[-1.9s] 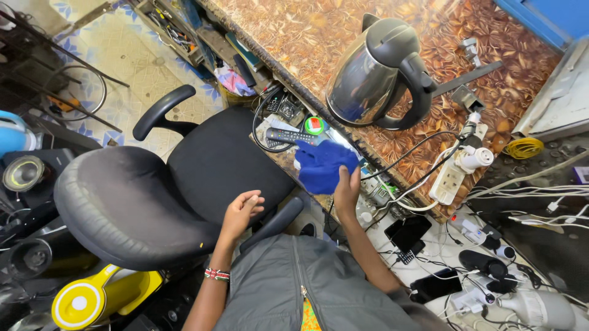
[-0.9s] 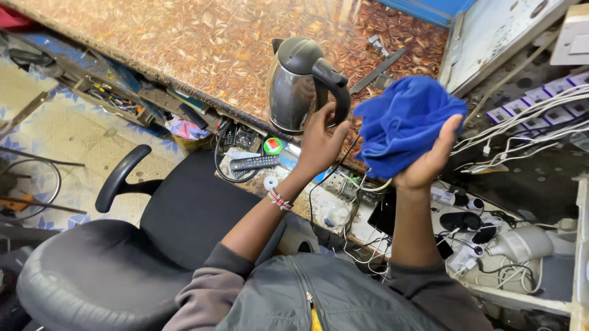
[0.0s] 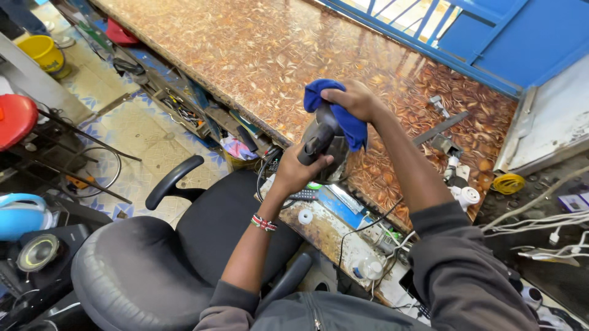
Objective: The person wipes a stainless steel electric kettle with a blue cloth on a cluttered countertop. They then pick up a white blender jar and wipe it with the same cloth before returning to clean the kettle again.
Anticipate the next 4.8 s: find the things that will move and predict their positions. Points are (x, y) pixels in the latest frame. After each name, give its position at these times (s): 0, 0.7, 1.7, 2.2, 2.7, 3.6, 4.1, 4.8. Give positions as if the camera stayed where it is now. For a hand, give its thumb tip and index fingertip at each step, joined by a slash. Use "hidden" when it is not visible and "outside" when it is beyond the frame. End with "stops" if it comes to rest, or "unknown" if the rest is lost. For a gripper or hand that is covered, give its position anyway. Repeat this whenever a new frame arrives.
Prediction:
blue cloth: (337, 110) (355, 118) (392, 130) (357, 117) (353, 122) (356, 120) (368, 151) (389, 117)
stainless steel electric kettle: (328, 143) (336, 141) (353, 125) (347, 140) (351, 144) (341, 126) (353, 122) (355, 124)
left hand: (330, 165)/(321, 163) (334, 154)/(328, 147) (349, 144)/(342, 138) (350, 141)/(342, 143) (341, 145)/(341, 138) (354, 144)/(350, 139) (355, 142)/(344, 143) (352, 143)/(343, 141)
right hand: (314, 94)/(324, 106) (341, 124)/(365, 114) (412, 128)/(407, 135) (347, 105)/(348, 90) (326, 132)/(334, 115) (350, 123)/(368, 94) (392, 128)/(392, 125) (375, 85)/(371, 89)

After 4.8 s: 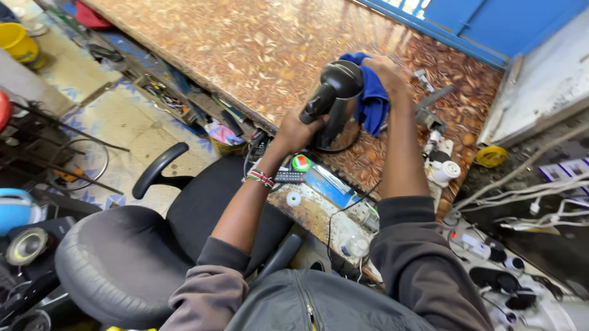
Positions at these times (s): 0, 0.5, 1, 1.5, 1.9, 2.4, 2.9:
blue cloth: (371, 94) (354, 125) (368, 96) (355, 134) (346, 133) (337, 138) (351, 132)
stainless steel electric kettle: (337, 103) (337, 102) (335, 107) (336, 106) (335, 100) (328, 101) (314, 111)
left hand: (332, 122)/(324, 121) (335, 122)/(327, 115) (332, 124)/(327, 116) (334, 124)/(324, 121) (337, 124)/(330, 126) (326, 149)/(322, 134) (341, 84)/(330, 57)
right hand: (354, 60)/(351, 64) (370, 86)/(365, 86) (369, 58)/(371, 55) (361, 92)/(361, 91) (338, 128)/(367, 126) (333, 139)/(360, 112) (339, 126)/(352, 110)

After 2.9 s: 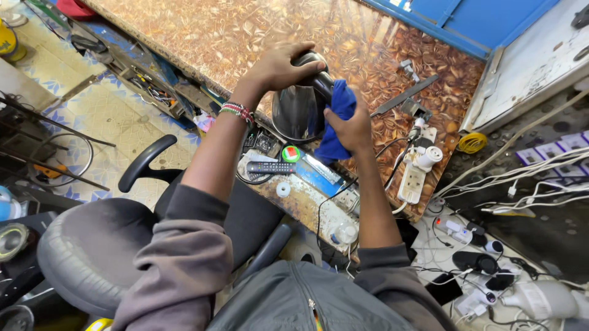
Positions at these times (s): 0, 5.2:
left hand: (329, 69)/(317, 43) (272, 42)/(301, 56)

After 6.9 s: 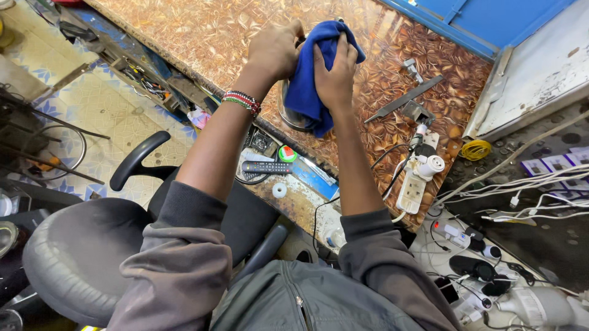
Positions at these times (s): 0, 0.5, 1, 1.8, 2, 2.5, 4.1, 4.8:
blue cloth: (311, 78) (311, 81) (312, 79) (310, 78) (313, 76) (330, 108) (312, 92) (309, 110)
left hand: (317, 44)/(304, 40) (324, 43)/(329, 25) (302, 48)/(307, 56) (289, 45)/(305, 57) (301, 47)/(317, 56) (330, 73)/(313, 27) (330, 56)/(324, 25) unknown
right hand: (317, 49)/(345, 34) (319, 51)/(342, 26) (308, 54)/(335, 20) (305, 47)/(334, 27) (308, 48)/(332, 22) (347, 69)/(338, 67) (326, 73)/(340, 45) (295, 109)/(351, 86)

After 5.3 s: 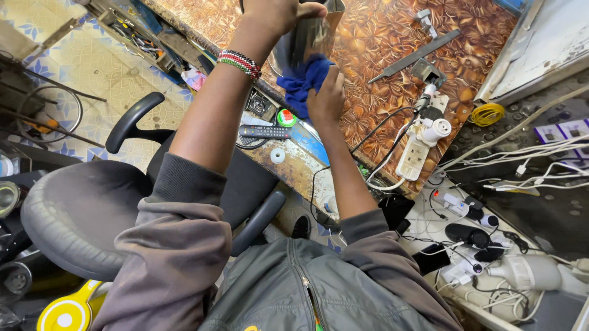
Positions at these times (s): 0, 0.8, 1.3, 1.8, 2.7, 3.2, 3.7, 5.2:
blue cloth: (302, 87) (312, 92) (321, 210) outside (348, 290) (330, 271) (326, 243) (287, 218)
left hand: (335, 17)/(299, 3) (262, 225)/(259, 225) (262, 200)/(269, 199) (342, 254)/(351, 261) (353, 315)/(355, 314) (334, 255)/(343, 248) (337, 264)/(332, 265) (292, 210)/(294, 210)
right hand: (313, 90)/(330, 67) (325, 95)/(340, 83) (358, 174)/(369, 169) outside unknown

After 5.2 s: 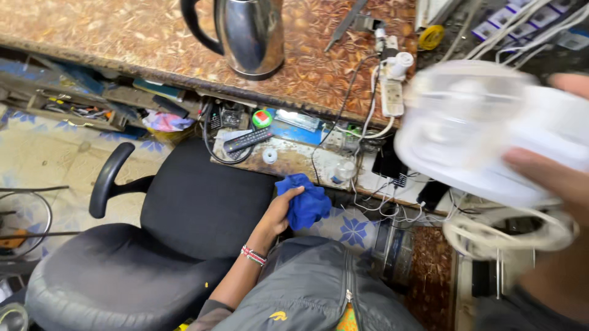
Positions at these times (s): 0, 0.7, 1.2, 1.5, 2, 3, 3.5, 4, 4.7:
blue cloth: (305, 201) (255, 198) (346, 103) (335, 34) (300, 59) (297, 59) (308, 57) (337, 83) (329, 93)
white blender with clear jar: (492, 133) (318, 57) (320, 55) (309, 61) (322, 78) (317, 80) (317, 71) (313, 55) (308, 54)
left hand: (307, 191)/(306, 193) (243, 197)/(248, 193) (369, 144)/(356, 103) (354, 100)/(298, 76) (345, 103)/(303, 80) (346, 87)/(303, 57) (351, 83)/(295, 63) (350, 86)/(290, 61) (345, 82)/(288, 61)
right hand: (504, 161)/(569, 76) (312, 94)/(342, 58) (341, 115)/(351, 87) (319, 68)/(343, 5) (280, 39)/(300, 23) (281, 49)/(289, 19) (317, 61)/(325, 47) (346, 84)/(335, 73) (334, 92)/(334, 85)

